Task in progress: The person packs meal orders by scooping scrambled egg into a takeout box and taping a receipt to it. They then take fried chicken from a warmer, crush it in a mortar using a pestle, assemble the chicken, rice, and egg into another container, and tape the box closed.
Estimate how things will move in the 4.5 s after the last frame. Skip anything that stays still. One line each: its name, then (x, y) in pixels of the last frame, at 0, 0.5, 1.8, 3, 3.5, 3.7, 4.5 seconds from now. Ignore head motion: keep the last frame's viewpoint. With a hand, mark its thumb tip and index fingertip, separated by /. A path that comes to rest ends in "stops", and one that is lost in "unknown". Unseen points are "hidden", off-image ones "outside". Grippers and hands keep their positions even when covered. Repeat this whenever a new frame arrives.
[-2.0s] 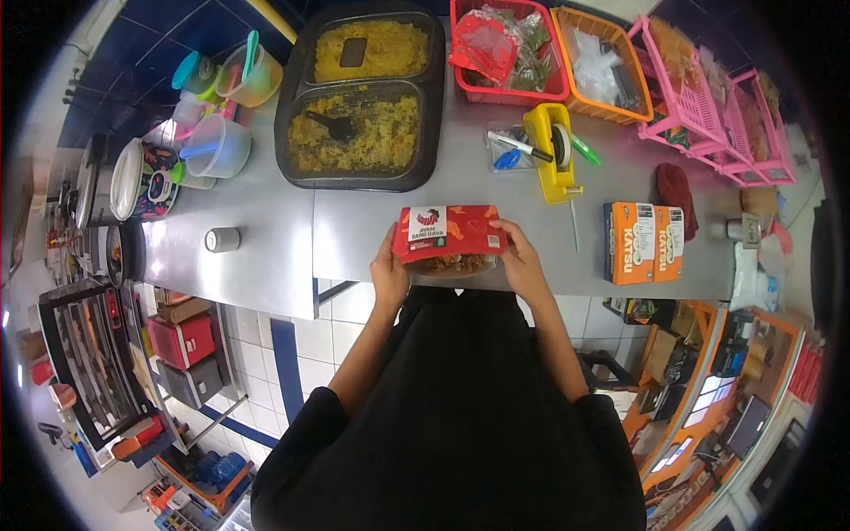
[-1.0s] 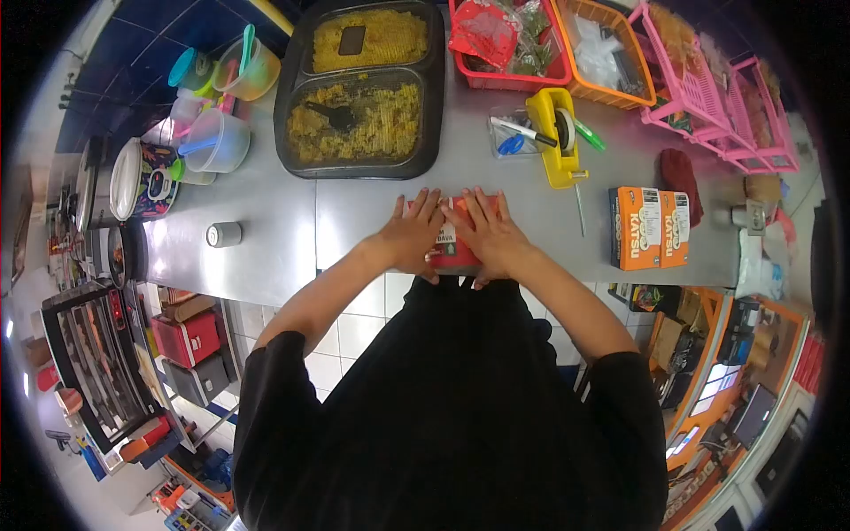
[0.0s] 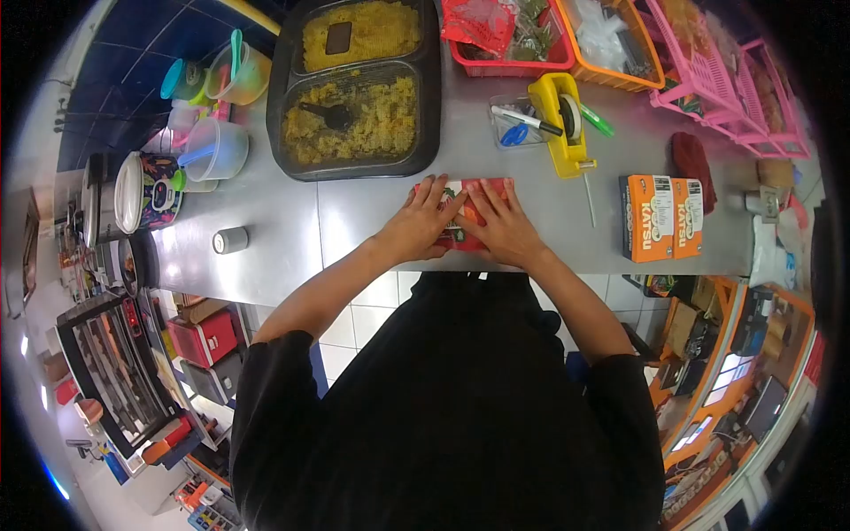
red takeout box: (462, 214) (463, 211) (461, 211) (446, 205) (461, 202) (474, 208) (487, 208)
left hand: (442, 248)/(462, 192) (454, 250)/(462, 195) (446, 248)/(457, 201) (418, 225)/(436, 218) (427, 211)/(419, 191) (437, 210)/(431, 192) (454, 240)/(472, 210)
right hand: (476, 246)/(452, 220) (472, 242)/(447, 236) (468, 254)/(456, 229) (449, 235)/(435, 203) (459, 235)/(443, 203) (462, 238)/(457, 200) (484, 252)/(477, 217)

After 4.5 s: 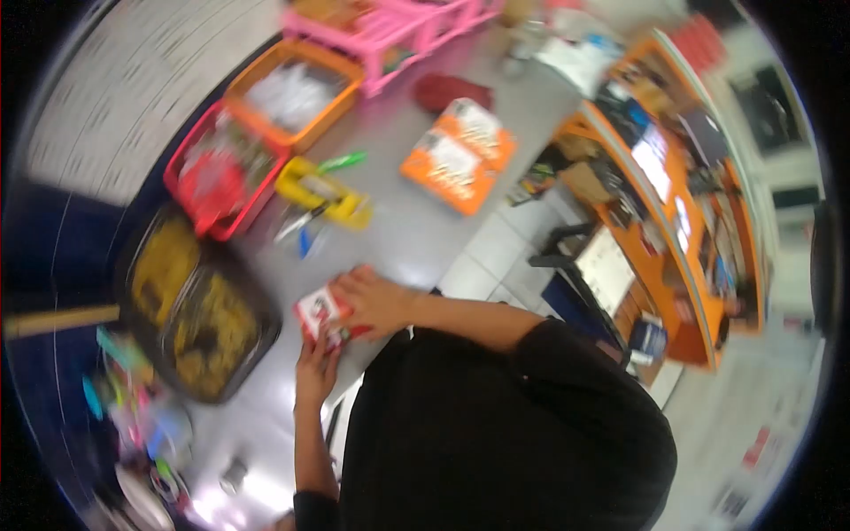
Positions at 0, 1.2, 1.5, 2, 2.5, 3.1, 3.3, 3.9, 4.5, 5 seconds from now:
red takeout box: (332, 311) (362, 289) (369, 286) (356, 325) (357, 324) (358, 323) (358, 322) (360, 299) (363, 282) (377, 270)
small silver drink can: (234, 475) (234, 475) (234, 475) (234, 475) (234, 475) (234, 475) (234, 475) (234, 475) (285, 413) (338, 305)
left hand: (338, 351)/(325, 323) (404, 320)/(393, 320) (408, 306)/(405, 318) (337, 197)/(344, 204) (377, 225)/(376, 231) (385, 338)/(387, 348) (382, 339)/(373, 348) (281, 430)/(285, 438) (294, 404)/(272, 408) (380, 334)/(330, 325)
right hand: (362, 339)/(329, 326) (386, 301)/(365, 293) (403, 299)/(377, 293) (380, 331)/(351, 311) (391, 334)/(351, 311) (387, 334)/(345, 311) (387, 344)/(344, 315) (374, 326)/(341, 300) (371, 314)/(358, 260) (476, 223)/(476, 198)

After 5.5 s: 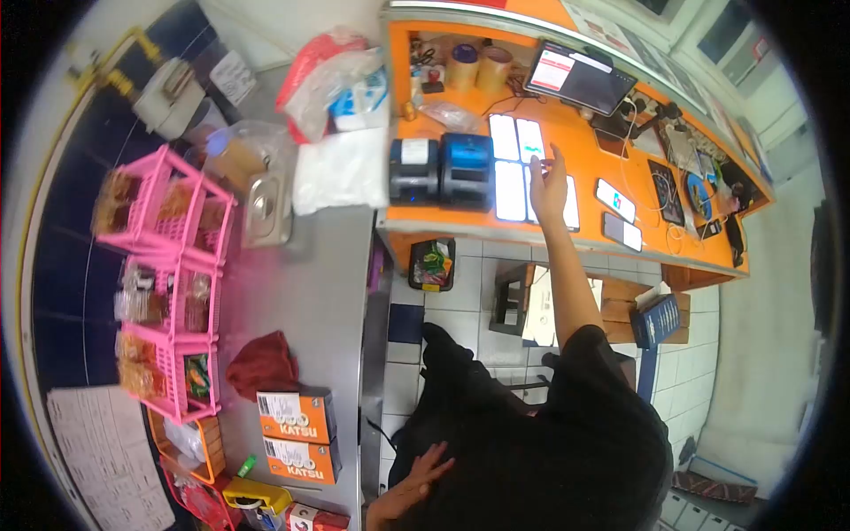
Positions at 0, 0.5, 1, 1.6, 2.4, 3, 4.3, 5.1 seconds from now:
white printed receipt: (414, 151) (414, 151) (414, 151) (414, 151) (414, 151) (414, 151) (418, 323) (307, 516)
left hand: (432, 478)/(448, 456) (413, 414)/(400, 390) (468, 407)/(494, 386) unknown
right hand: (535, 159)/(553, 146) (558, 155)/(574, 146) (559, 198)/(569, 181) (540, 209)/(544, 195) (541, 204)/(547, 189) (534, 202)/(540, 187) (403, 335)/(382, 310) (299, 528)/(289, 525)

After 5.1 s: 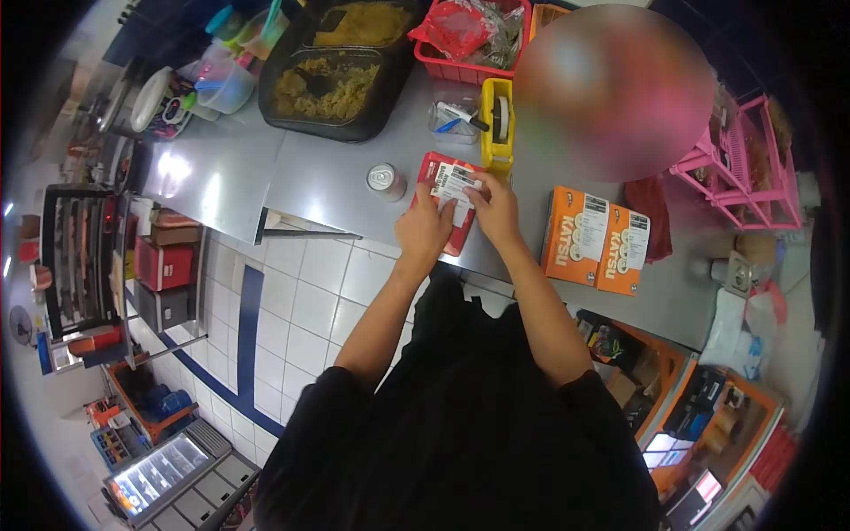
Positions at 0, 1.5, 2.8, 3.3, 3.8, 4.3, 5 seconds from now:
white printed receipt: (456, 190) (430, 179) (428, 179) (427, 177) (448, 194) (444, 197) (431, 175)
left hand: (451, 207)/(430, 190) (485, 168)/(477, 174) (477, 169)/(465, 179) (482, 167)/(469, 182) (471, 164)/(456, 175) (453, 173)/(421, 167) (499, 144)/(493, 153)
right hand: (466, 190)/(470, 175) (449, 206)/(467, 181) (450, 212)/(468, 186) (448, 210)/(468, 186) (450, 206)/(476, 165) (451, 206)/(463, 169) (451, 209)/(456, 193)

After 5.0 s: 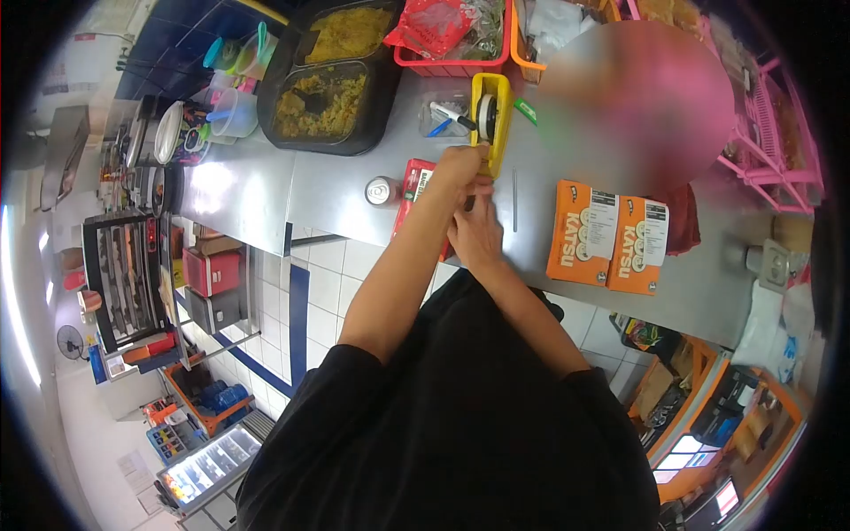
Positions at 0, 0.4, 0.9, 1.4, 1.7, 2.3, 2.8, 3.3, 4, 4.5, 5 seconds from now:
red takeout box: (417, 199) (417, 199) (436, 206) (423, 210) (440, 213) (431, 199) stops
white printed receipt: (424, 185) (424, 191) (436, 199) (436, 189) stops
white printed receipt: hidden hidden hidden hidden (750, 428) (753, 416) (754, 477) (590, 500) (297, 449) (278, 460) (291, 458)
left hand: (486, 145)/(485, 153) (482, 172)/(471, 171) (440, 236)/(420, 227) (449, 260)/(441, 225) (451, 248)/(438, 213) (715, 426)/(727, 423) (724, 404)/(732, 401) (573, 493)/(575, 462) (315, 473)/(272, 444) (320, 469)/(275, 430) (335, 468)/(294, 426)
right hand: (446, 217)/(450, 200) (443, 218)/(455, 190) (449, 210)/(442, 194) (483, 301)/(499, 261) (639, 381)/(640, 371) (744, 402)/(749, 402) (742, 451)/(760, 443) (591, 484)/(646, 443) (262, 436)/(243, 408) (575, 369)/(578, 364) (570, 372)/(581, 359)

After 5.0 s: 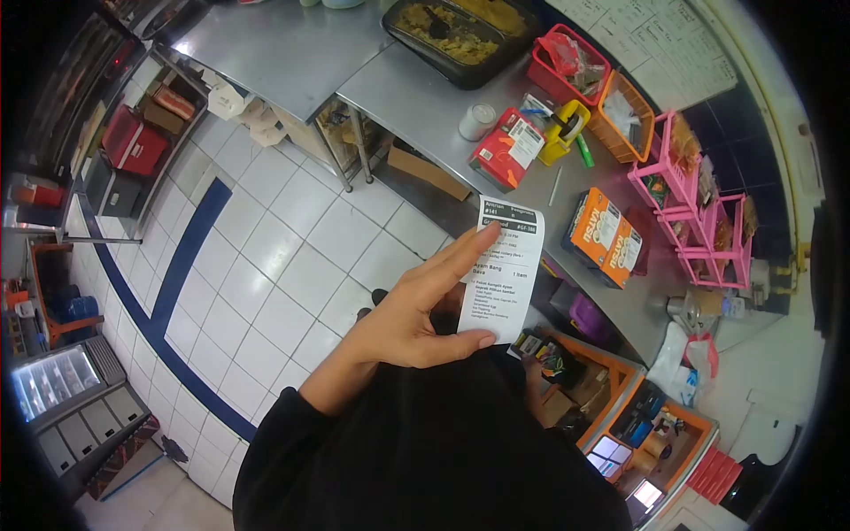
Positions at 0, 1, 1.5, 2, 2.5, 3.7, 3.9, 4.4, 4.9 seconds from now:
white printed receipt: (502, 271) (575, 235) (690, 210) (689, 179) (697, 194) (696, 198) (701, 196) (692, 203) (681, 207)
dark seaweed packet: hidden hidden hidden hidden hidden hidden hidden (671, 199) (638, 200)
left hand: (481, 334)/(491, 227) (515, 295)/(506, 194) (645, 248)/(630, 186) (648, 219)/(621, 173) (651, 237)/(630, 188) (651, 235)/(638, 188) (649, 241)/(636, 192) (646, 237)/(634, 193) (633, 200)/(629, 210)
right hand: (525, 354)/(533, 346) (563, 336)/(559, 338) (652, 200)/(652, 196) (658, 169)/(668, 164) (651, 179)/(656, 171) (642, 174)/(649, 161) (636, 177)/(640, 166) (678, 210)/(672, 201) (654, 207)/(641, 205)

